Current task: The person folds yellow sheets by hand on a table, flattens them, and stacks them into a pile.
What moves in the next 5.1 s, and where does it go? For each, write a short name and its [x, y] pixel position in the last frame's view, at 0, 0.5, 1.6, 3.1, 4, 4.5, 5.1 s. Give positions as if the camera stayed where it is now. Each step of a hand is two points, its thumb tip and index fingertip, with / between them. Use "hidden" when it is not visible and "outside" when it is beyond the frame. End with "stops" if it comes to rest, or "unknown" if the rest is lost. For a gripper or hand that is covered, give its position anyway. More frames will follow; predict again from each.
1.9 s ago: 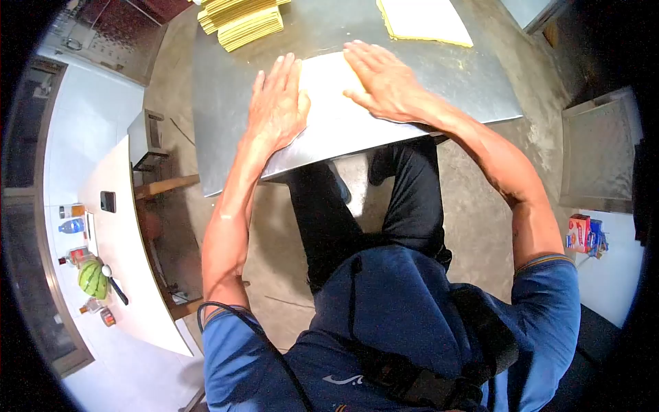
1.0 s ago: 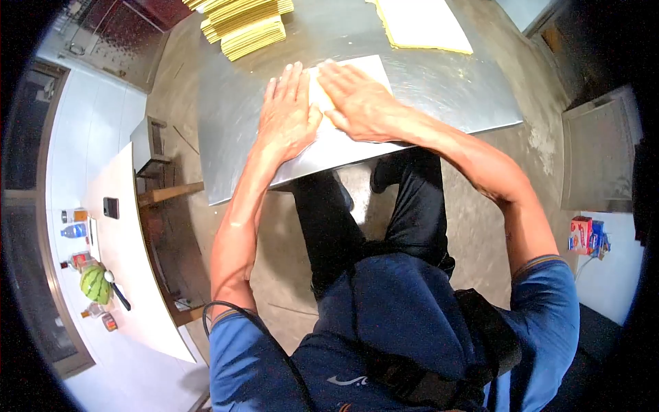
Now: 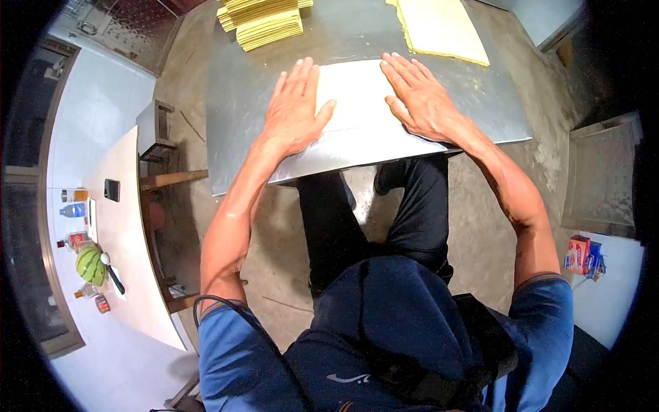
small folded yellow sheet: [353, 95] [341, 96] [347, 96] [343, 94] [348, 93] [345, 93] [324, 144]
left hand: [329, 102]/[314, 66] [316, 103]/[310, 68] [312, 104]/[308, 70] [310, 97]/[299, 66] [307, 94]/[299, 64] [310, 99]/[298, 67] [259, 195]/[235, 177]
right hand: [390, 98]/[387, 63] [351, 99]/[348, 65] [323, 108]/[324, 69] [376, 91]/[374, 58] [313, 108]/[310, 69] [379, 95]/[383, 59] [357, 148]/[363, 102]

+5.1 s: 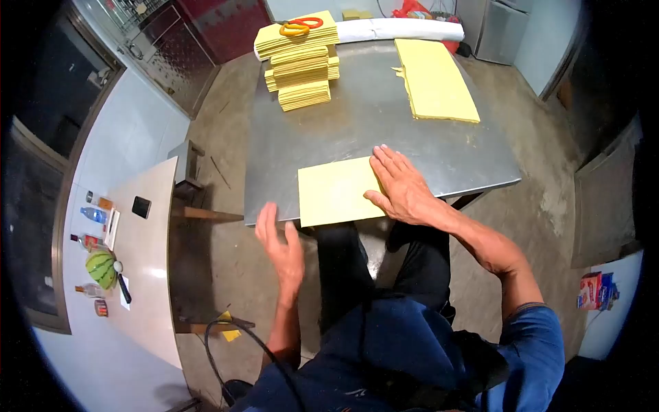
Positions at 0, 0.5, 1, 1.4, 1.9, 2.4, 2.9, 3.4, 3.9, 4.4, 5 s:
small folded yellow sheet: [344, 191] [349, 191] [344, 201] [305, 190] outside [287, 18] [295, 23] [301, 22] stops
red and yellow scissors: [295, 26] [288, 27] [288, 19] [404, 109] [402, 148] [401, 144] [401, 143] [400, 144] [398, 145] [405, 143] [381, 42]
left hand: [289, 224]/[271, 207] [303, 218]/[317, 219] [298, 220]/[308, 218] [260, 195]/[271, 187] outside [255, 19]/[260, 21] [257, 31]/[264, 35] [262, 60]/[268, 58] [318, 112]/[324, 109] [320, 116]/[326, 111] [322, 117]/[327, 113]
right hand: [369, 192]/[375, 157] [295, 20]/[300, 16] [288, 21]/[305, 17] [416, 114]/[410, 105] [422, 164]/[421, 148] [419, 161]/[419, 145] [421, 159]/[420, 143] [420, 161]/[417, 143] [418, 161]/[418, 145] [419, 154]/[420, 145] [379, 55]/[378, 55]

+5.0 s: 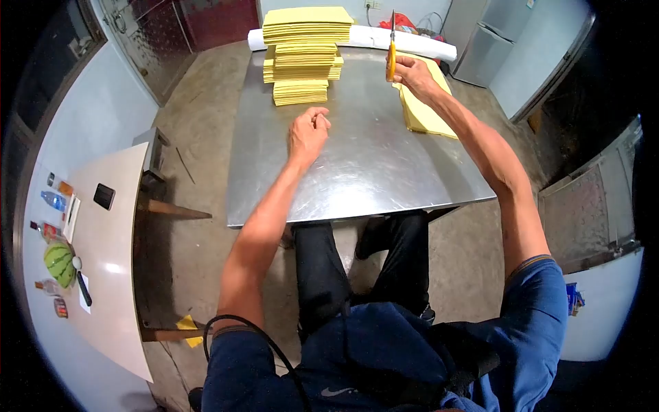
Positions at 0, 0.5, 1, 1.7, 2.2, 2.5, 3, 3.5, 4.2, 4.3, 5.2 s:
red and yellow scissors: [391, 51] [355, 30] [379, 101] [378, 117] [378, 117] [378, 116] [378, 116] [377, 117] [378, 115] [379, 115] [373, 19]
left hand: [320, 117]/[325, 113] [323, 116]/[327, 113] [293, 111]/[298, 104] [331, 11]/[321, 11] [315, 21]/[314, 17] [314, 19]/[315, 15] [312, 18]/[313, 15] [326, 11]/[321, 14] [342, 36]/[351, 9] [339, 50]/[350, 31] [275, 104]/[272, 90]
right hand: [386, 64]/[384, 63] [352, 40]/[349, 39] [389, 110]/[392, 109] [398, 128]/[398, 122] [399, 129]/[397, 118] [399, 128]/[398, 119] [399, 128]/[398, 119] [399, 127]/[399, 122] [400, 128]/[398, 121] [400, 128]/[399, 121] [386, 36]/[386, 33]

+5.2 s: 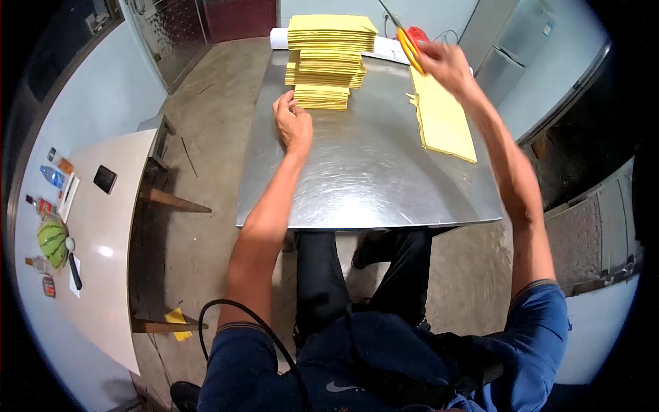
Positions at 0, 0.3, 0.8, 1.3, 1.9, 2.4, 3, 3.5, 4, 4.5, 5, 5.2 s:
red and yellow scissors: [404, 35] [333, 5] [320, 23] [328, 25] stops
left hand: [294, 107]/[293, 93] [295, 107]/[294, 93] [297, 105]/[294, 91] [290, 102]/[290, 91] [477, 196]/[497, 162] [553, 359]/[586, 353] [568, 283]/[599, 274] [563, 277]/[588, 268] [481, 166]/[494, 151] [423, 126]/[424, 128] [419, 127]/[420, 129] [421, 132]/[423, 133]
right hand: [415, 54]/[414, 51] [338, 11]/[348, 10] [330, 16]/[339, 10] [462, 147]/[462, 137] [475, 151]/[479, 144] [478, 154]/[476, 154] [476, 161]/[477, 159] [477, 159]/[477, 157] [476, 156]/[479, 149] [439, 157]/[437, 125] [441, 153]/[439, 129] [442, 151]/[439, 129]

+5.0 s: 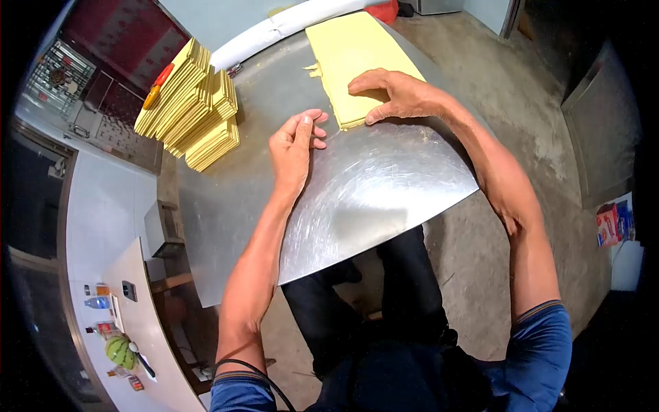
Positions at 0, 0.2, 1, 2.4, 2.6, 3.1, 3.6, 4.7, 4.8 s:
large yellow sheet: [358, 60] [358, 60] [357, 59] [356, 57] [356, 57] [356, 57] [356, 56] [354, 33] [339, 41]
left hand: [309, 116]/[320, 113] [316, 120]/[326, 116] [324, 131]/[332, 121] [345, 110]/[348, 103] [341, 109]/[341, 101] [340, 106]/[341, 100] [337, 106]/[338, 96] [340, 121]/[326, 89] [323, 132]/[294, 92]
right hand: [369, 123]/[351, 92] [369, 120]/[353, 91] [371, 116]/[358, 95] [377, 108]/[379, 103] [379, 110]/[376, 99] [381, 119]/[367, 96] [380, 100]/[380, 95] [390, 75]/[370, 57] [379, 93]/[358, 80]

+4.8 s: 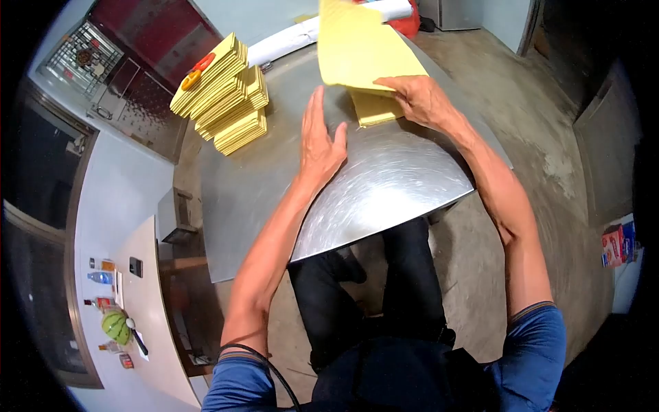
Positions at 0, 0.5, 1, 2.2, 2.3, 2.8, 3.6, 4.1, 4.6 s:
large yellow sheet: [362, 49] [324, 161] [296, 205] [283, 176] [283, 176] [283, 179] [283, 181] stops
left hand: [344, 125]/[322, 88] [303, 234]/[318, 216] [280, 264]/[274, 243] [269, 227]/[260, 210] [270, 228]/[261, 210] [271, 232]/[264, 218] [267, 235]/[261, 221] [271, 236]/[267, 223] [304, 261]/[281, 229]
right hand: [394, 95]/[377, 83] [363, 232]/[348, 219] [360, 238]/[342, 225] [336, 188]/[334, 169] [335, 187]/[334, 170] [335, 189]/[334, 176] [335, 191]/[333, 181] [334, 191]/[332, 181] [333, 193]/[329, 174]

